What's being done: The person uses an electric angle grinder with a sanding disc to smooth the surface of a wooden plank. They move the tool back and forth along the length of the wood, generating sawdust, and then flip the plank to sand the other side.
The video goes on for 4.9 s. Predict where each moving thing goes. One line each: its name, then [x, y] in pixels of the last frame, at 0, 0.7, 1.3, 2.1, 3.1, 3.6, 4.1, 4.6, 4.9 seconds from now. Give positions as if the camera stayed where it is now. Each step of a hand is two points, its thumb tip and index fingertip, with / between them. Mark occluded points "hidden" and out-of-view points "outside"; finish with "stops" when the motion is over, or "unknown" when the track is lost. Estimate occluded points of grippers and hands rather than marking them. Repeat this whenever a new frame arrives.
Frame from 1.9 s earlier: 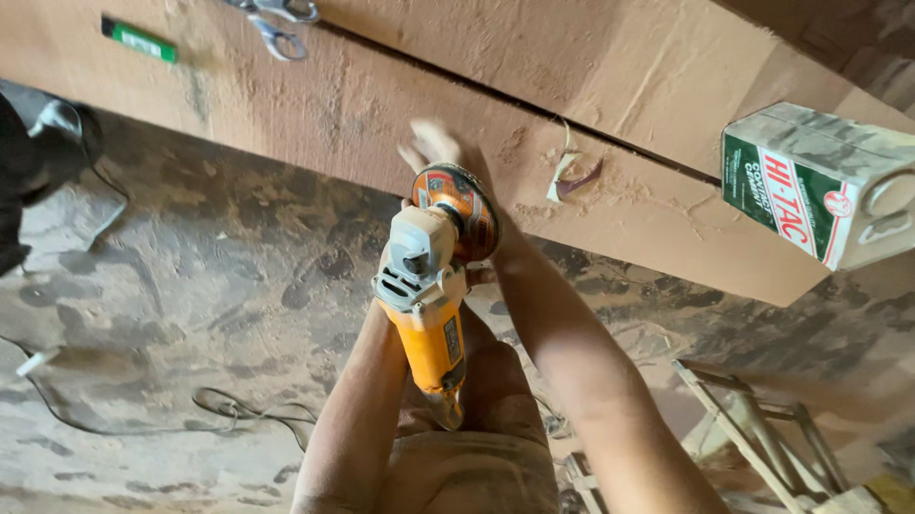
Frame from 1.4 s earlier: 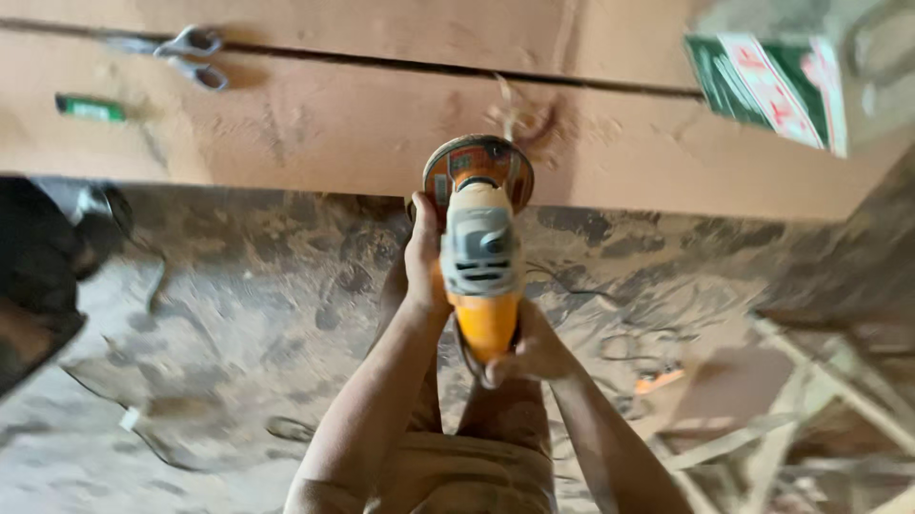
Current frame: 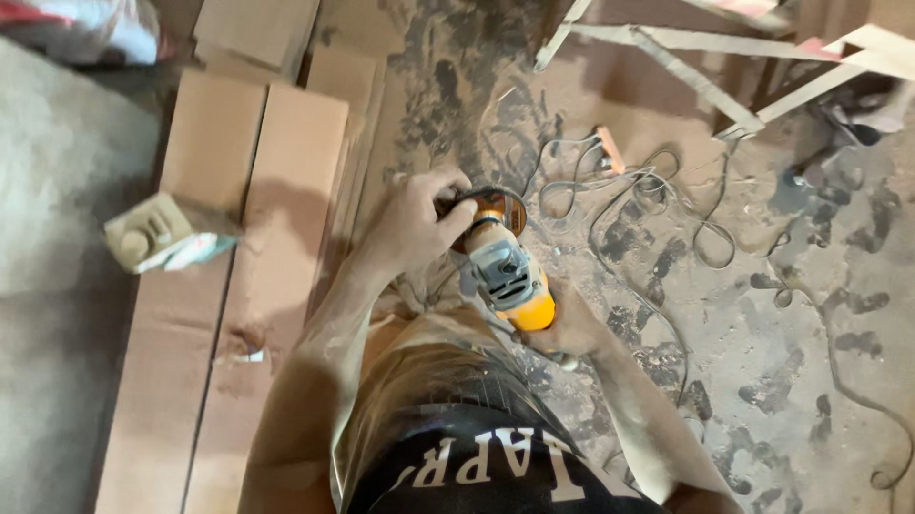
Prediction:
orange angle grinder: [506, 271] [573, 176] [579, 105] outside outside outside outside outside outside
left hand: [471, 204]/[469, 194] [274, 68]/[286, 84] outside outside outside outside outside outside outside
right hand: [515, 337]/[504, 284] [539, 221]/[555, 209] [548, 122]/[567, 117] outside outside outside outside outside outside

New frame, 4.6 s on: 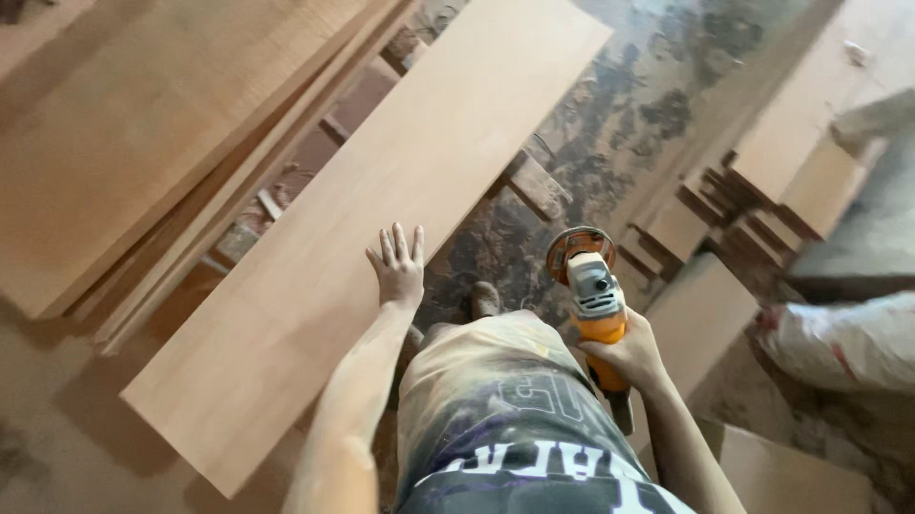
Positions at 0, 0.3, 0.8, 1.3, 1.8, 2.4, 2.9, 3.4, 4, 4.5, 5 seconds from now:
orange angle grinder: [598, 307] [600, 257] [601, 224] [591, 211] [594, 234] [608, 241] [620, 250] [609, 244] [579, 219] [569, 212] [575, 252]
wide wooden plank: [379, 221] [364, 217] [314, 188] [298, 147] [348, 136] [388, 186] [400, 183] [402, 187] [360, 203] [382, 220] [415, 228]
left hand: [409, 259]/[417, 227] [379, 273]/[382, 216] [296, 211]/[282, 155] [360, 91]/[308, 11] [383, 116]/[370, 84] [438, 156]/[443, 129] [445, 166]/[442, 114] [446, 151]/[441, 114] [265, 274]/[223, 212] [316, 296]/[262, 301] [363, 322]/[316, 329]
right hand: [581, 341]/[588, 317] [592, 291]/[593, 265] [591, 256]/[593, 236] [574, 237]/[581, 219] [576, 256]/[583, 238] [594, 266]/[599, 248] [606, 276]/[609, 258] [591, 273]/[597, 260] [563, 255]/[566, 240] [563, 250]/[561, 235] [575, 284]/[571, 270]

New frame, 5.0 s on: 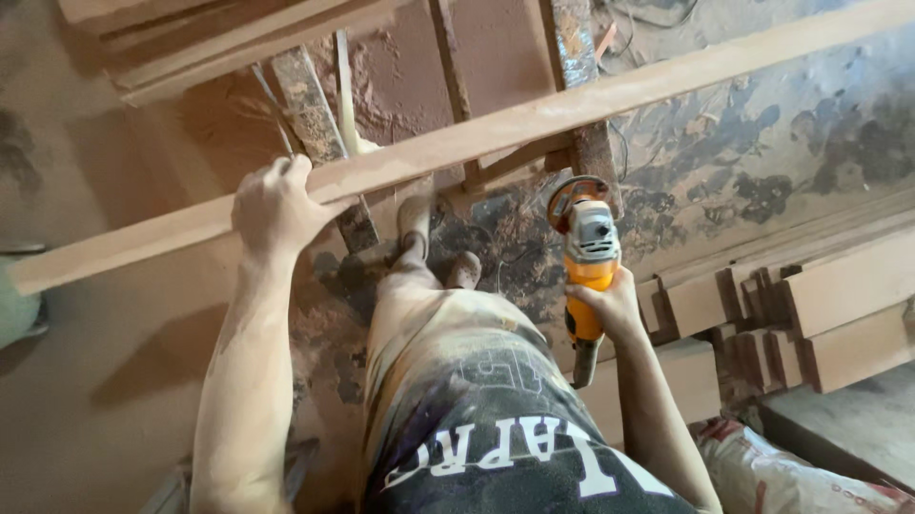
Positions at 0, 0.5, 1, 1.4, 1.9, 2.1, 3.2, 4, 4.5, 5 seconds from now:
orange angle grinder: [590, 260] [561, 285] [505, 274] [522, 260] [542, 299] [547, 302] [396, 266] [114, 290] [167, 268] [455, 170]
wide wooden plank: [457, 144] [430, 136] [412, 144] [412, 144] [412, 144] [412, 144] [412, 144] [412, 144] [402, 149] [411, 143]
left hand: [356, 201]/[308, 180] [332, 186]/[299, 152] [331, 233]/[322, 184] [451, 364]/[455, 309] [490, 381]/[471, 352] [494, 376]/[474, 358] [414, 347]/[427, 302] [184, 327]/[209, 308] [127, 266]/[52, 216] [122, 242]/[93, 223]
right hand: [571, 289]/[575, 274] [531, 310]/[546, 286] [477, 303]/[492, 258] [487, 284]/[501, 234] [550, 287]/[544, 274] [555, 291]/[547, 277] [374, 282]/[376, 235] [87, 315]/[109, 248] [130, 286]/[170, 228] [429, 179]/[449, 154]

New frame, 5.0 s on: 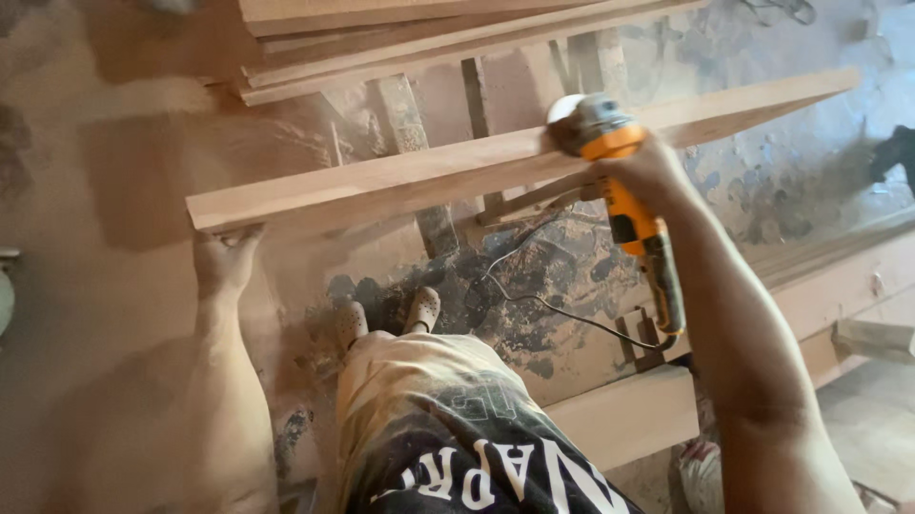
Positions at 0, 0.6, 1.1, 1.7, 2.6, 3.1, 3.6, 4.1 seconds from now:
orange angle grinder: [618, 164] [601, 172] [440, 195] [268, 236] [417, 218] [335, 216] [494, 199] [670, 160]
left hand: [262, 223]/[235, 203] [263, 220]/[223, 201] [272, 224]/[238, 195] [262, 228]/[243, 206] [254, 231]/[230, 200] [254, 231]/[230, 201] [162, 197]/[216, 180] [228, 169]/[214, 171]
right hand: [597, 171]/[607, 154] [581, 180]/[590, 160] [417, 213]/[434, 185] [243, 262]/[269, 211] [394, 235]/[410, 205] [316, 245]/[349, 202] [468, 211]/[503, 172] [651, 167]/[661, 148]

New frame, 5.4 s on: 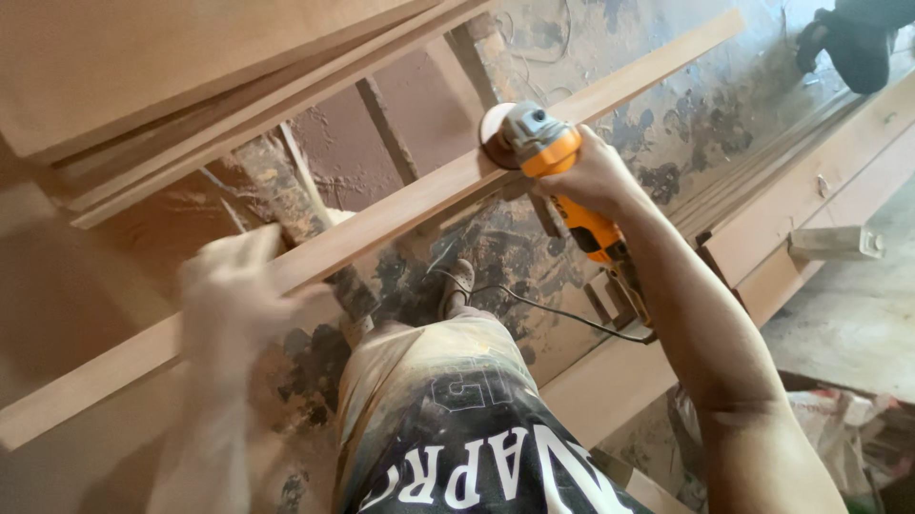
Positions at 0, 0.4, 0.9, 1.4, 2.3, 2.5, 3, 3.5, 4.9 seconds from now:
orange angle grinder: [560, 171] [674, 116] [783, 53] [773, 62] [612, 128] [566, 151] [599, 158] [564, 170] [791, 118]
wide wooden plank: [415, 207] [500, 161] [534, 139] [522, 146] [447, 186] [431, 191] [435, 188] [449, 181] [499, 138]
left hand: [330, 296]/[270, 235] [520, 196]/[465, 142] [513, 173]/[469, 155] [518, 168]/[470, 159] [338, 208]/[321, 208] [293, 228]/[282, 221] [347, 227]/[324, 208] [348, 208]/[344, 215] [476, 170]/[419, 163]
right hand: [540, 190]/[559, 150] [656, 128]/[672, 92] [759, 62]/[769, 39] [751, 73]/[764, 50] [594, 149]/[608, 110] [552, 172]/[566, 130] [577, 181]/[595, 132] [555, 200]/[568, 157] [776, 102]/[783, 86]

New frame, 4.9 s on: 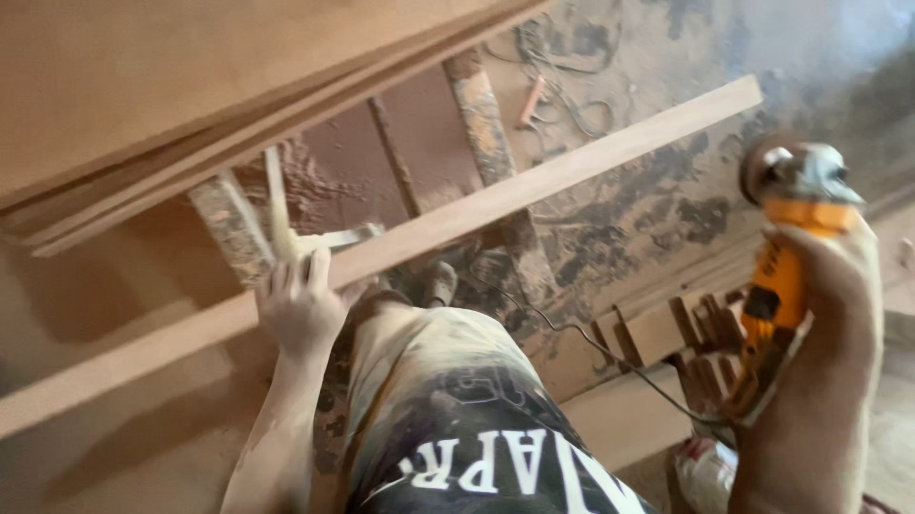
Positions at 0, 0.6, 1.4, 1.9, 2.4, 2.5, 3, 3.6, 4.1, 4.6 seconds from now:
orange angle grinder: [789, 250] [735, 245] [719, 253] [666, 247] [582, 276] [585, 280] [559, 314] [542, 288] [515, 287] [532, 289]
wide wooden plank: [407, 240] [360, 187] [345, 200] [354, 205] [352, 225] [347, 226] [344, 249] [359, 248] stops
left hand: [377, 274]/[322, 255] [329, 167]/[286, 146] [303, 276]/[321, 275] [328, 284]/[338, 278] [376, 260]/[387, 254] [374, 258]/[384, 250] [353, 300]/[362, 293] [444, 322]/[445, 313] [540, 340]/[528, 315] [544, 315]/[550, 314]
right hand: [772, 228]/[790, 206] [719, 235]/[737, 213] [703, 244]/[716, 220] [651, 245]/[658, 224] [566, 264]/[578, 242] [569, 275]/[582, 253] [539, 304]/[557, 282] [522, 284]/[540, 261] [495, 283]/[506, 268] [521, 289]/[519, 281]

